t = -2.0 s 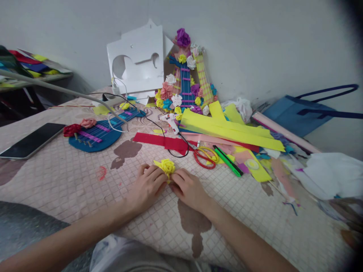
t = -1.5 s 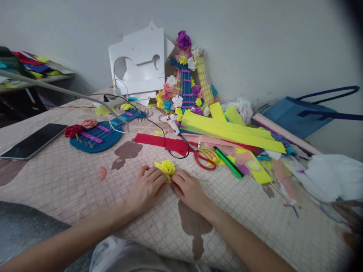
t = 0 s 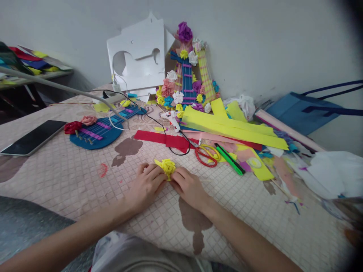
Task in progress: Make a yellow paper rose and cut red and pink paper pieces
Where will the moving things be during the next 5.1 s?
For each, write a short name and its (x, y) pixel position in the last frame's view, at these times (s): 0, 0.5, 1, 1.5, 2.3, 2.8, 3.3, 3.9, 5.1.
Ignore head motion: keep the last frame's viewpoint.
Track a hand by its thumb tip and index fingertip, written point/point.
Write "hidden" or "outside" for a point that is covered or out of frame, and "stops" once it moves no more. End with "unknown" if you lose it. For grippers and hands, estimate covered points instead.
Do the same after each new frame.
yellow paper rose: (168, 167) (169, 167) (170, 168) (169, 170) (169, 171) (168, 172) (168, 172) (167, 173) (161, 173)
white hot glue gun: (172, 118) (172, 118) (172, 118) (172, 118) (172, 118) (172, 118) (172, 118) (172, 118) (176, 109)
left hand: (167, 180)/(168, 181) (166, 181)/(169, 180) (167, 179)/(167, 180) (167, 179)/(166, 180) (166, 179)/(165, 181) (166, 179)/(165, 181) (165, 179)/(164, 182) (162, 178)/(162, 180) (154, 180)/(156, 182)
right hand: (172, 181)/(170, 181) (172, 181)/(170, 180) (172, 181)/(169, 181) (172, 181)/(171, 183) (172, 181)/(172, 181) (171, 182)/(171, 184) (177, 183)/(174, 183) (219, 162)/(216, 162) (176, 119)/(178, 121)

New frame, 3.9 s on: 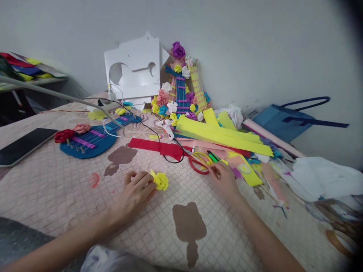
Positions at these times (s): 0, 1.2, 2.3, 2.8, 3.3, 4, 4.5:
yellow paper rose: (161, 181) (155, 182) (154, 180) (155, 180) (155, 181) (156, 178) (155, 176)
white hot glue gun: (166, 126) (171, 119) (175, 190) (174, 190) (176, 191) (188, 179) (174, 130)
left hand: (156, 187)/(156, 189) (148, 189)/(150, 191) (147, 189)/(150, 191) (148, 189)/(150, 190) (148, 189)/(151, 190) (150, 184)/(152, 186) (151, 182)/(151, 185)
right hand: (211, 169)/(209, 169) (170, 128)/(172, 129) (180, 199)/(186, 200) (180, 199)/(185, 200) (182, 201)/(186, 200) (188, 189)/(190, 189) (173, 136)/(174, 135)

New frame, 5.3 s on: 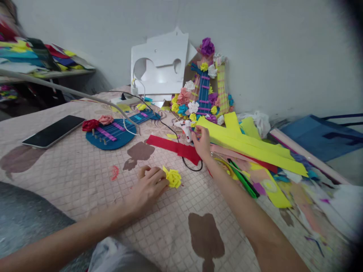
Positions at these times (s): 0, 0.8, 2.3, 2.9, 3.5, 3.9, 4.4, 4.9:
left hand: (169, 184)/(169, 187) (168, 185)/(169, 186) (170, 184)/(174, 165) (172, 185)/(174, 165) (173, 185)/(174, 165) (172, 185)/(173, 165) (173, 187)/(176, 167) (173, 189)/(178, 168)
right hand: (193, 134)/(194, 128) (176, 187)/(176, 166) (177, 179)/(174, 184) (191, 168)/(190, 170) (177, 180)/(177, 183) (202, 163)/(202, 168) (181, 179)/(178, 177) (179, 180)/(175, 183)

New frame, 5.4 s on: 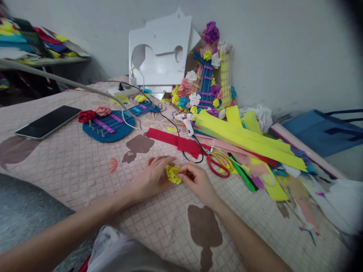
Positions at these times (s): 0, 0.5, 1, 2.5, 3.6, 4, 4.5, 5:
yellow paper rose: (174, 175) (174, 174) (174, 173) (193, 158) (189, 168) (189, 168) (192, 174) (190, 177)
left hand: (173, 181)/(177, 161) (174, 180)/(177, 161) (170, 179)/(175, 159) (189, 163)/(192, 141) (183, 174)/(190, 151) (184, 173)/(190, 151) (185, 179)/(194, 155) (185, 182)/(195, 159)
right hand: (181, 175)/(179, 175) (178, 177)/(179, 180) (202, 156)/(202, 161) (240, 153)/(228, 151) (233, 157)/(230, 160) (234, 159)/(227, 154) (226, 159)/(224, 166) (204, 172)/(200, 173)

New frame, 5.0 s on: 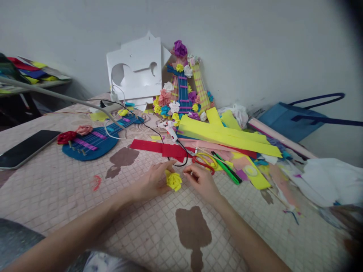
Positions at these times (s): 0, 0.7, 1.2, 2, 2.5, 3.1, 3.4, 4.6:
right hand: (187, 174)/(184, 175) (178, 181)/(174, 184) (196, 163)/(194, 165) (181, 178)/(178, 179) (185, 169)/(186, 172) (178, 180)/(174, 181) (192, 163)/(193, 164) (179, 181)/(174, 183)

